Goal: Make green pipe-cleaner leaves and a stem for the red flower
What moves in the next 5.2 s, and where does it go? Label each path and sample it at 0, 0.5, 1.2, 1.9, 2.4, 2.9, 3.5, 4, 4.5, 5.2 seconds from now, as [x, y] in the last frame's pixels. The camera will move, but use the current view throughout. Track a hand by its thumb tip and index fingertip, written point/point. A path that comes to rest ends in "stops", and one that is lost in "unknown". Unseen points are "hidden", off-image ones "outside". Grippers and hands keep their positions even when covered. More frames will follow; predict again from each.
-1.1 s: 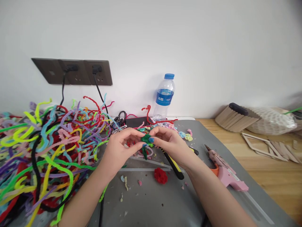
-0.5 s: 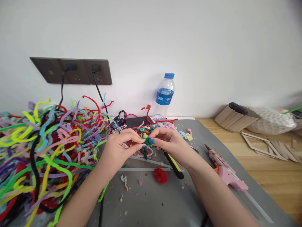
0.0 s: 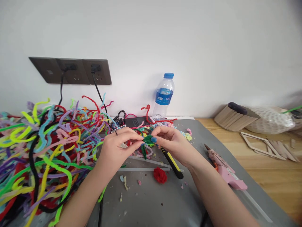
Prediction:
green pipe-cleaner leaf: [148, 139] [148, 141] [149, 139] [145, 138] [146, 142] [144, 137] [145, 139] [145, 137] [145, 133] [146, 138]
left hand: [139, 140]/[143, 141] [140, 142]/[142, 148] [141, 141]/[144, 135] [142, 141]/[145, 133] [144, 142]/[145, 142] [141, 140]/[142, 138] [141, 140]/[142, 141] [140, 139]/[141, 139] [139, 138]/[141, 133] [143, 138]/[137, 146]
right hand: [149, 138]/[152, 139] [148, 140]/[151, 141] [153, 133]/[154, 135] [146, 138]/[150, 139] [146, 140]/[151, 140] [150, 135]/[149, 136] [147, 139]/[152, 142] [149, 133]/[152, 139] [151, 128]/[152, 138] [147, 137]/[152, 142]

